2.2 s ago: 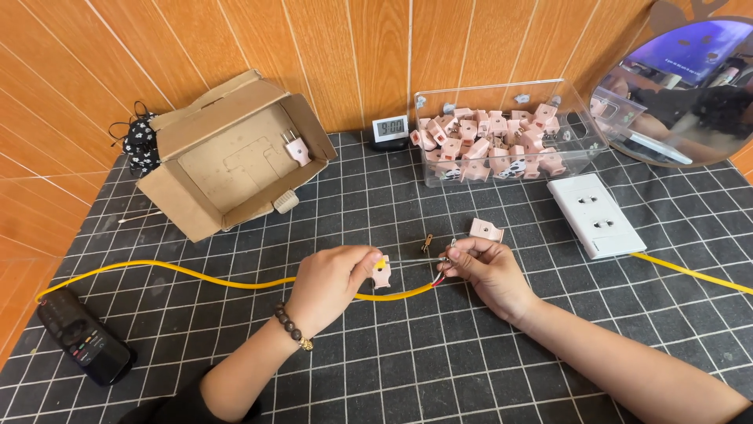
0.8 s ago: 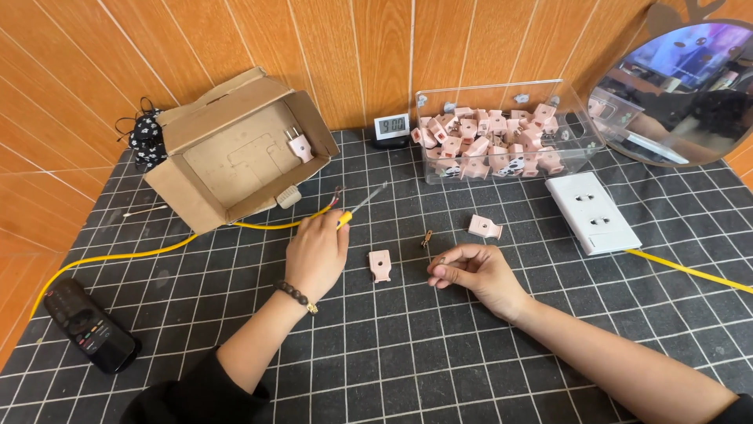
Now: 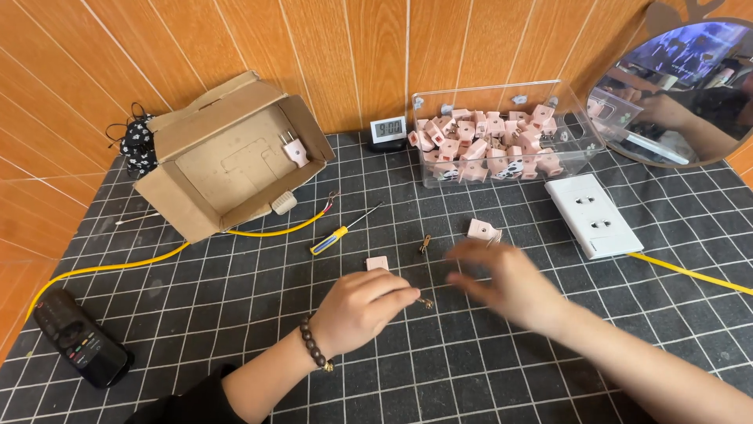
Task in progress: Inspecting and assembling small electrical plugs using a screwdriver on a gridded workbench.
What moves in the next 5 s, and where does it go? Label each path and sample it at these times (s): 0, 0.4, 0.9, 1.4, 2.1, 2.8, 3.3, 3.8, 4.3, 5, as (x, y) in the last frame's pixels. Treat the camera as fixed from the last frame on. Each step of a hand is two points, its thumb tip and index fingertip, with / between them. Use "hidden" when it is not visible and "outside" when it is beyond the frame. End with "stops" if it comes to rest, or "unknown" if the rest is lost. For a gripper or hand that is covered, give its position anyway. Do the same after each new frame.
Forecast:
yellow and blue screwdriver: (342, 231) (342, 231) (342, 231) (342, 231) (342, 231) (376, 233) (402, 270) stops
pink plug base shell: (482, 231) (482, 227) (448, 275) (433, 301) (437, 296) (469, 246) (467, 250) (463, 252) stops
brass plug prong: (425, 302) (424, 297) (426, 286) (427, 298) (429, 293) (457, 237) (455, 240) (452, 242) stops
left hand: (413, 299)/(416, 294) (408, 296)/(416, 289) (407, 288)/(416, 282) (413, 298)/(423, 291) (410, 288)/(418, 284) (362, 245)/(366, 228) (395, 280)/(398, 266) (396, 287)/(412, 277) (404, 289)/(395, 264) (402, 288)/(399, 269)
right hand: (449, 282)/(442, 261) (484, 239)/(489, 222) (460, 260)/(444, 285) (426, 314)/(431, 325) (423, 305)/(428, 317) (458, 246)/(455, 233) (458, 252)/(456, 235) (452, 254)/(458, 267) (450, 256)/(446, 255) (449, 256)/(450, 265)

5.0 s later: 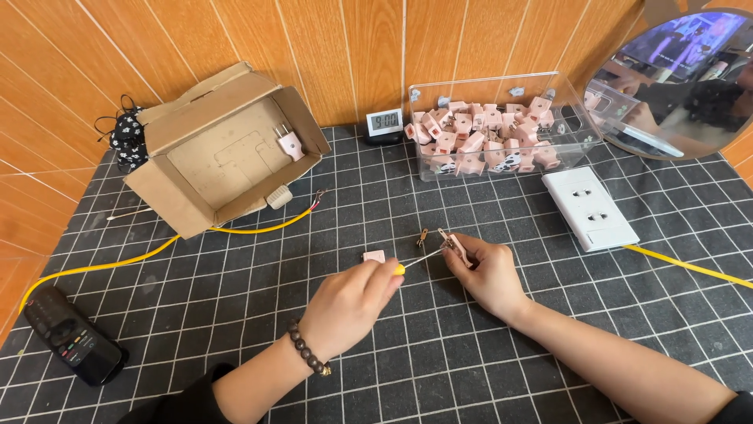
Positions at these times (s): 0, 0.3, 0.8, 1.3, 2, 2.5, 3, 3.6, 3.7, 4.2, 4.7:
yellow and blue screwdriver: (400, 269) (385, 244) (340, 233) (343, 232) (343, 232) (343, 232) (343, 232) (367, 236) (380, 248) (386, 251) (383, 261)
pink plug base shell: (458, 247) (462, 244) (423, 292) (438, 267) (429, 291) (429, 297) (442, 268) (458, 243) (457, 243) (456, 245) (453, 248)
brass plug prong: (446, 238) (450, 232) hidden hidden (420, 273) (416, 280) hidden hidden hidden hidden hidden
brass plug prong: (421, 238) (421, 238) (413, 256) (405, 273) (417, 287) (419, 289) hidden hidden hidden hidden hidden
left hand: (400, 283)/(396, 264) (372, 253)/(386, 244) (335, 240)/(343, 230) (390, 287)/(403, 281) (401, 282)/(414, 284) (405, 285)/(413, 289) (366, 253)/(380, 248) (367, 242)/(364, 226) (383, 256)/(380, 238) (386, 261)/(390, 246) (383, 260)/(384, 259)
right hand: (447, 251)/(447, 260) (451, 247)/(449, 240) (417, 297)/(417, 296) (432, 260)/(426, 280) (423, 279)/(421, 303) (419, 300)/(424, 312) (437, 270)/(426, 272) (455, 241)/(449, 236) (453, 240)/(448, 235) (452, 242)/(447, 236) (447, 246)/(444, 240)

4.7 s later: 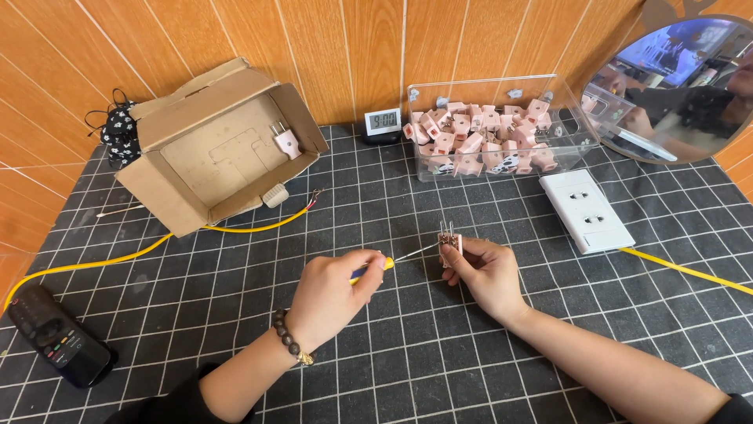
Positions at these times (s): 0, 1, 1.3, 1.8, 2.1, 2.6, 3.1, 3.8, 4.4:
yellow and blue screwdriver: (388, 263) (391, 264) (393, 264) (348, 240) (339, 243) stops
pink plug base shell: (451, 250) (446, 252) (447, 252) (463, 240) (450, 253) (426, 290) (426, 292) (415, 313) (447, 260)
pink plug cover shell: (376, 269) (376, 269) (376, 269) (376, 269) (376, 270) (405, 295) (406, 293) (404, 314) (443, 263)
left hand: (381, 260)/(382, 260) (386, 278)/(386, 263) (391, 275)/(389, 259) (345, 248)/(348, 234) (378, 285)/(378, 258) (424, 316)/(420, 280) (435, 338)/(423, 299) (382, 263)/(391, 251) (405, 313)/(399, 313)
right hand: (445, 247)/(442, 241) (441, 252)/(440, 268) (442, 251)/(441, 267) (460, 234)/(449, 233) (446, 248)/(434, 248) (435, 299)/(408, 283) (418, 314)/(407, 295) (415, 319)/(406, 307) (437, 260)/(433, 254)

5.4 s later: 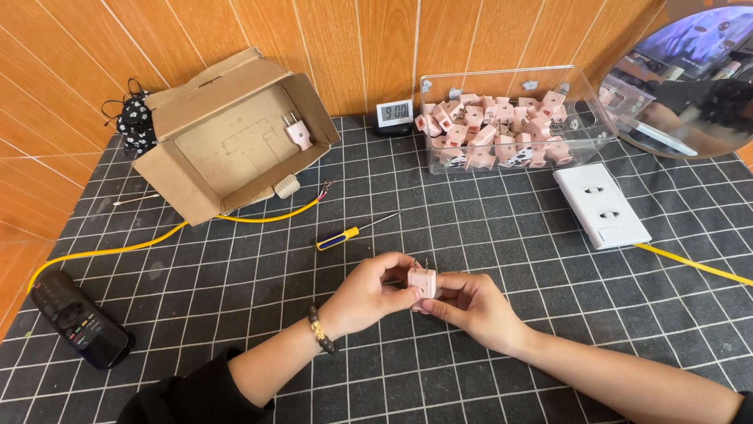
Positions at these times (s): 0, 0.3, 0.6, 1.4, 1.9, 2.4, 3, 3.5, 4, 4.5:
yellow and blue screwdriver: (353, 232) (353, 232) (353, 225) (401, 258) (406, 270) (404, 262) (403, 265) (397, 264) (408, 272) (409, 266)
pink plug base shell: (426, 284) (444, 254) (462, 228) (454, 236) (449, 243) stops
pink plug cover shell: (420, 284) (442, 255) (461, 228) (452, 236) (444, 244) (439, 246) stops
left hand: (421, 295)/(423, 275) (386, 247)/(384, 223) (341, 238)/(351, 214) (400, 267)/(394, 256) (417, 288)/(409, 275) (402, 280)/(403, 265) (408, 281)/(405, 280) (406, 277)/(391, 250) (401, 277)/(398, 289) (416, 289)/(407, 269)
right hand: (423, 309)/(410, 286) (439, 271)/(431, 256) (458, 237)/(452, 225) (451, 251)/(441, 241) (442, 260)/(436, 246) stops

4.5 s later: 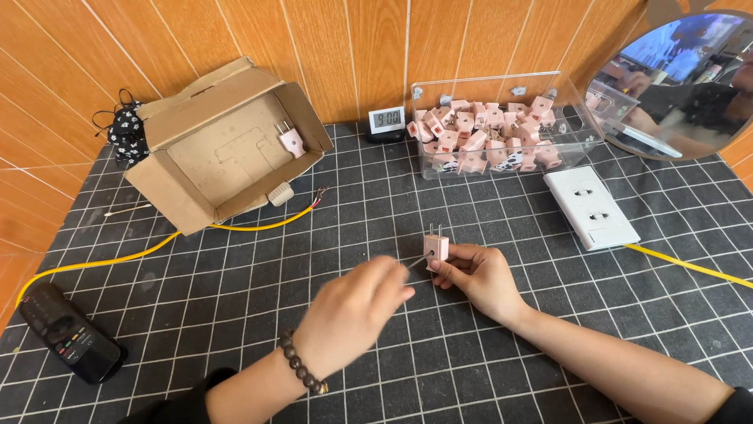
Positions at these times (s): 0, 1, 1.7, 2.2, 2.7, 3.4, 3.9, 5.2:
pink plug base shell: (438, 250) (455, 237) (452, 240) (450, 241) (457, 232) (459, 233) (450, 243) (470, 244)
pink plug cover shell: (432, 251) (451, 240) (450, 243) (449, 243) (454, 234) (455, 237) (447, 246) (469, 245)
left hand: (411, 293)/(402, 274) (393, 280)/(398, 267) (398, 280)/(403, 255) (397, 277)/(397, 270) (387, 261)/(413, 283) (393, 261)/(412, 261) (401, 282)/(404, 268) (406, 283)/(407, 268)
right hand: (432, 266)/(427, 256) (444, 255)/(436, 249) (449, 254)/(443, 232) (447, 253)/(437, 236) (454, 250)/(449, 221) (453, 254)/(457, 219) (445, 260)/(441, 235) (472, 235)/(444, 224)

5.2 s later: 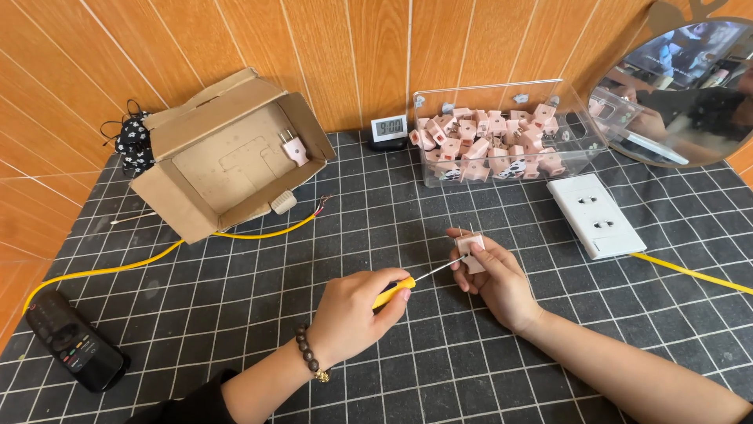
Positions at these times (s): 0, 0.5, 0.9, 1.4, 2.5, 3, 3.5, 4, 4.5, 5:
yellow and blue screwdriver: (407, 284) (407, 286) (405, 289) (400, 284) (408, 282) (404, 277) (407, 284) (384, 255) (390, 260) (390, 260)
pink plug base shell: (472, 252) (467, 254) (468, 255) (459, 256) (467, 248) (462, 247) (473, 251) (488, 233) (424, 313) (414, 279)
pink plug cover shell: (471, 253) (465, 255) (466, 258) (456, 259) (464, 249) (457, 249) (468, 252) (486, 232) (423, 314) (414, 280)
left hand: (407, 292)/(408, 277) (405, 293)/(408, 289) (400, 281)/(419, 308) (398, 288)/(404, 271) (401, 282)/(411, 298) (382, 285)/(410, 270) (411, 298)/(415, 285) (383, 267)/(385, 251) (425, 317)/(426, 298) (410, 293)/(407, 272)
right hand: (473, 243)/(446, 232) (477, 241)/(442, 237) (478, 250)/(446, 238) (467, 254)/(439, 245) (478, 241)/(442, 229) (468, 246)/(439, 242) (475, 254)/(452, 241) (487, 242)/(484, 222) (432, 322)/(419, 309) (430, 291)/(427, 261)

